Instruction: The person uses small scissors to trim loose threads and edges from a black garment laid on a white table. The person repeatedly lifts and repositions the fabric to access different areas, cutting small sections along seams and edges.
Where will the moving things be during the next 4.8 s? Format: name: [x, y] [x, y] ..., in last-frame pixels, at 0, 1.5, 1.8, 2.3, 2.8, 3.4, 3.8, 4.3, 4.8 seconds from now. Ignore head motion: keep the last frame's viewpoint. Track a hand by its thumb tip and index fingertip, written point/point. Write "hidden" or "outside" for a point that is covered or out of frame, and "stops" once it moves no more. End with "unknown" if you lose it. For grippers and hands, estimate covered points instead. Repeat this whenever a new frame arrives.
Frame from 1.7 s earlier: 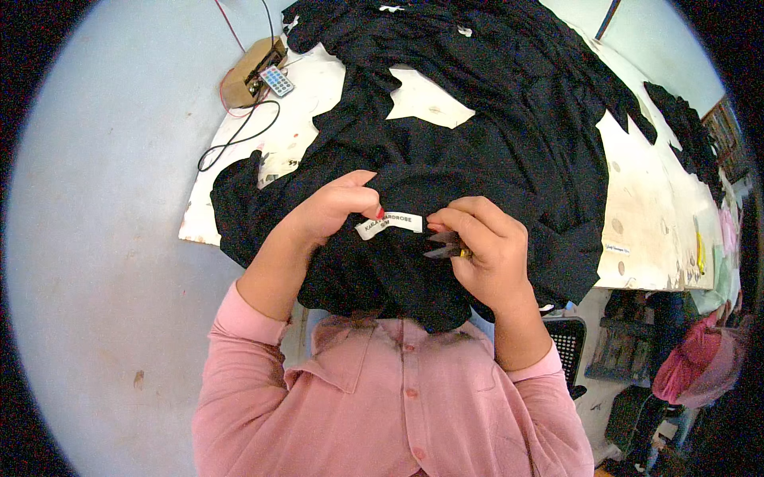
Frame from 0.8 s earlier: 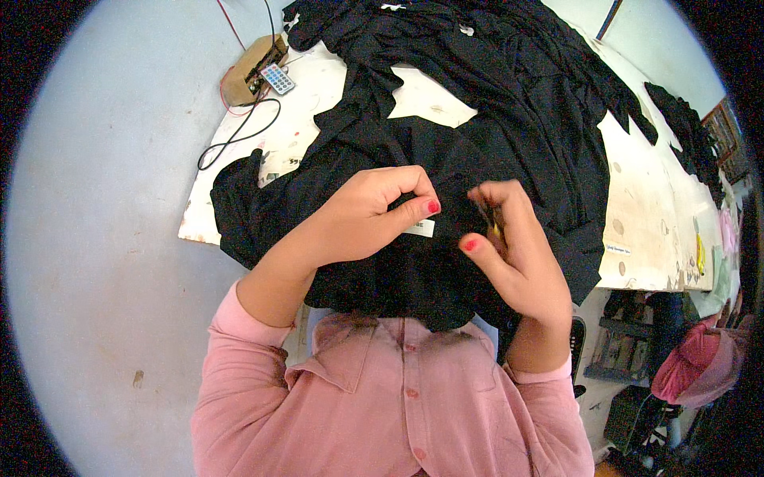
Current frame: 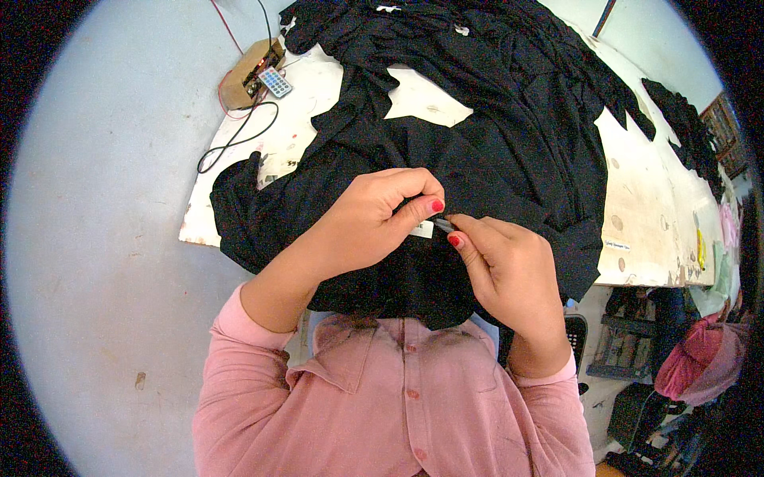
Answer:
small thread snips: [445, 225] [510, 197] [471, 245] [515, 208] [515, 163] [541, 169] [478, 216] [519, 190] [566, 168]
black garment with white label: [400, 233] [363, 165] [386, 194] [394, 191] [396, 204] [406, 181] [403, 184] [407, 183] [377, 176]
left hand: [438, 204]/[433, 205] [229, 145]/[213, 128] [286, 249]/[284, 238] [401, 194]/[376, 136] [421, 187]/[417, 174] [408, 187]/[403, 149] [411, 176]/[417, 150] [420, 191]/[419, 151] [321, 133]/[335, 109]
right hand: [459, 234]/[457, 221] [511, 190]/[508, 170] [472, 248]/[475, 236] [502, 208]/[491, 187] [484, 153]/[489, 141] [506, 135]/[525, 125] [461, 185]/[456, 172] [468, 196]/[504, 126] [531, 159]/[542, 143]

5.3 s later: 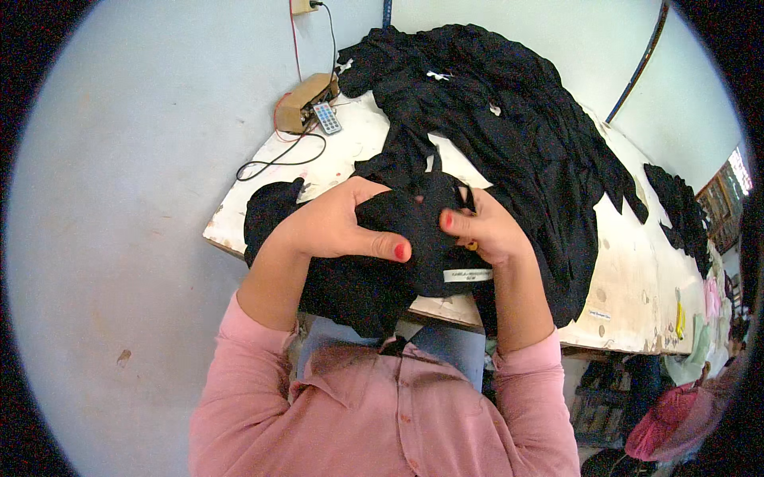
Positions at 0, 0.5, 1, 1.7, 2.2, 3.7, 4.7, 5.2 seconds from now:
small thread snips: [469, 221] [510, 224] [488, 223] [464, 227] [466, 224] [417, 304] [473, 242] [436, 246]
black garment with white label: [415, 244] [420, 239] [429, 233] [430, 234] [430, 236] [386, 253] [406, 252] [405, 258]
left hand: [408, 254]/[406, 236] [414, 204]/[411, 182] [424, 194]/[424, 188] [432, 203]/[423, 199] [440, 209]/[429, 203] [345, 213]/[333, 206] [400, 245]/[389, 231] [404, 249]/[394, 227]
right hand: [440, 205]/[418, 200] [480, 204]/[495, 196] [470, 228]/[477, 200] [462, 239]/[469, 208] [468, 234]/[474, 210] [416, 301]/[417, 271] [431, 249]/[431, 242] [436, 261]/[437, 224]

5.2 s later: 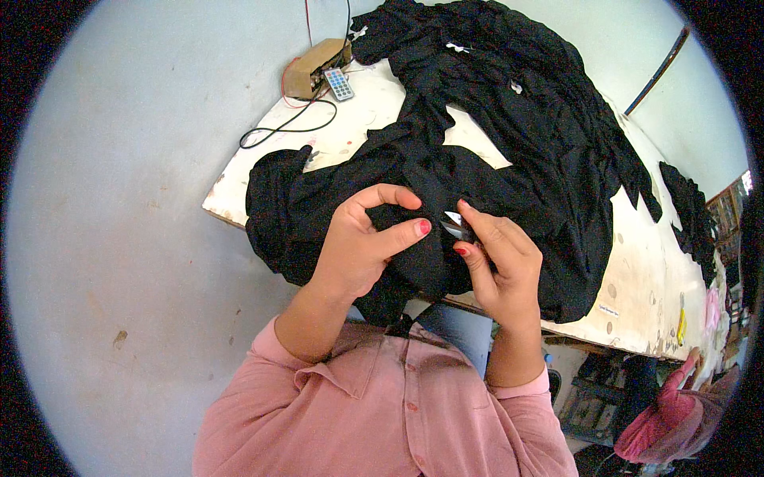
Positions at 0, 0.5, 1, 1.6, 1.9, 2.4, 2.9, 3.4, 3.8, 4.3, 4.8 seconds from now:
small thread snips: [458, 228] [457, 219] [452, 216] [456, 253] [521, 227] [485, 236] [518, 210] [497, 215] [487, 211] [533, 208] [512, 249]
black garment with white label: [424, 238] [425, 243] [424, 248] [425, 234] [436, 234] [432, 223] [444, 227] [445, 228] [441, 228] [458, 228] [444, 237]
left hand: [424, 229]/[413, 203] [435, 231]/[422, 200] [436, 233]/[424, 201] [431, 205]/[412, 170] [439, 222]/[429, 166] [426, 184]/[446, 175] [432, 184]/[451, 195] [430, 182]/[458, 184] [437, 190]/[472, 197] [445, 195]/[461, 200] [458, 195]/[466, 208]
right hand: [456, 244]/[462, 204] [458, 232]/[462, 200] [461, 229]/[459, 193] [431, 255]/[464, 212] [492, 221]/[481, 213] [461, 211]/[484, 178] [480, 195]/[479, 191] [491, 228]/[506, 192] [487, 225]/[500, 195] [490, 218]/[497, 182] [478, 216]/[489, 204]

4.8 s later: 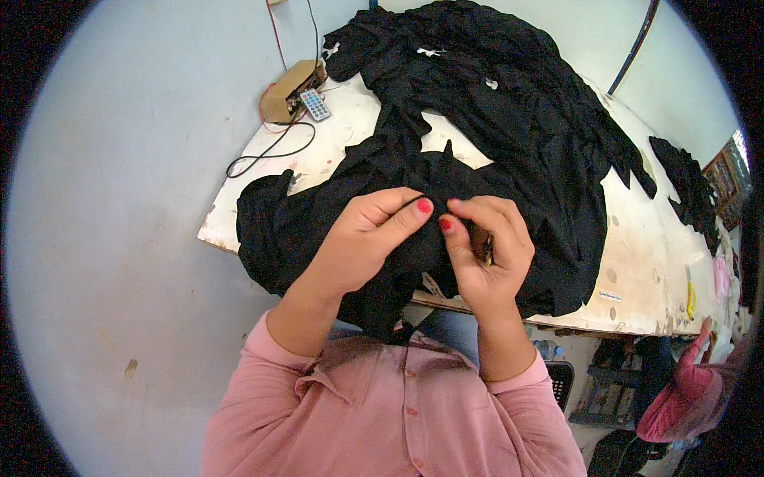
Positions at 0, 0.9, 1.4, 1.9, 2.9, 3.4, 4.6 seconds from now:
small thread snips: [487, 248] [465, 213] [504, 226] [487, 201] [473, 226] [552, 232] [477, 249]
black garment with white label: [418, 244] [420, 239] [428, 243] [428, 241] [413, 258] [418, 170] [408, 203]
left hand: [426, 202]/[437, 213] [415, 194]/[438, 202] [435, 217]/[447, 224] [433, 210]/[428, 207] [427, 250]/[424, 235] [231, 142]/[228, 133] [437, 241]/[449, 243]
right hand: [450, 219]/[457, 206] [460, 226]/[467, 194] [461, 228]/[483, 162] [464, 226]/[484, 173] [444, 268]/[430, 199] [542, 216]/[551, 194] [478, 266]/[487, 215]

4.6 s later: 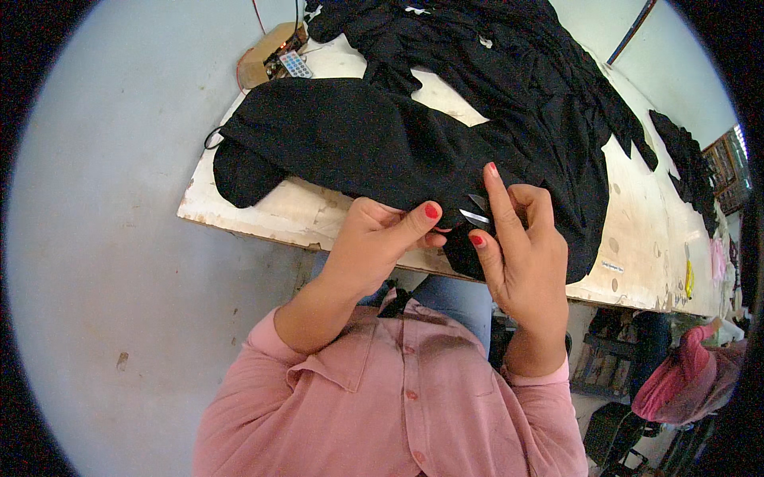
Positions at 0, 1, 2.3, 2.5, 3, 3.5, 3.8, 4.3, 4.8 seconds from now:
small thread snips: [479, 212] [470, 226] [555, 232] [601, 225] [600, 179] [472, 160] [521, 165] [485, 183] [485, 152]
black garment with white label: [400, 161] [403, 157] [402, 168] [412, 171] [438, 179] [435, 189] [443, 174] [423, 173] [422, 172]
left hand: [434, 203]/[448, 205] [433, 204]/[448, 222] [311, 146]/[332, 133] [255, 144]/[277, 131] [346, 134]/[340, 106] [440, 156]/[441, 128] [397, 154]/[391, 132] [397, 120]/[416, 130] [397, 124]/[417, 136]
right hand: [480, 232]/[491, 174] [470, 243]/[477, 203] [556, 233]/[554, 206] [595, 227]/[596, 202] [578, 164]/[596, 140] [459, 167]/[472, 142] [490, 153]/[491, 151] [457, 153]/[464, 131] [460, 153]/[467, 127]

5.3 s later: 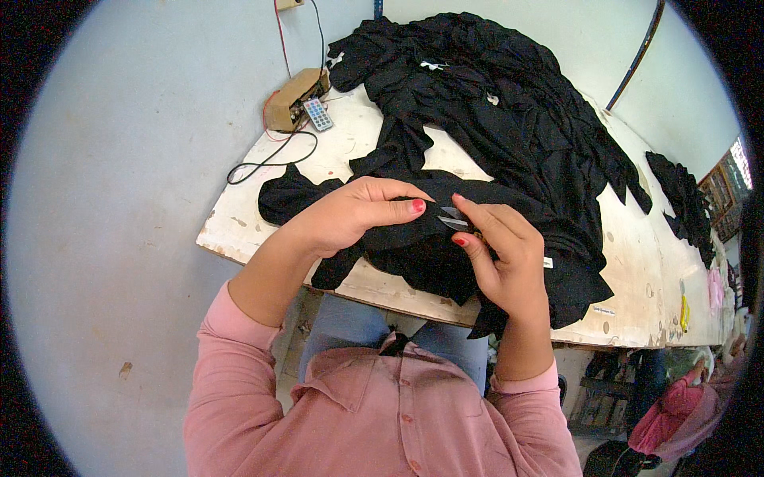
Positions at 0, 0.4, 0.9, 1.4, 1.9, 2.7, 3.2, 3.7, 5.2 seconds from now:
small thread snips: [457, 219] [474, 218] [539, 230] [472, 207] [440, 217] [457, 243] [451, 248] [452, 248] [450, 256]
left hand: [422, 209]/[436, 212] [424, 206]/[439, 211] [360, 210]/[353, 197] [421, 230]/[421, 212] [435, 228]/[413, 227] [409, 236]/[410, 232] [408, 253]/[411, 242] [407, 255]/[407, 246] [408, 264]/[407, 257]
right hand: [456, 235]/[458, 199] [460, 224]/[466, 191] [513, 216]/[519, 213] [451, 219]/[470, 174] [447, 234]/[449, 195] [458, 256]/[462, 226] [454, 263]/[457, 232] [455, 263]/[458, 233] [451, 269]/[450, 244]

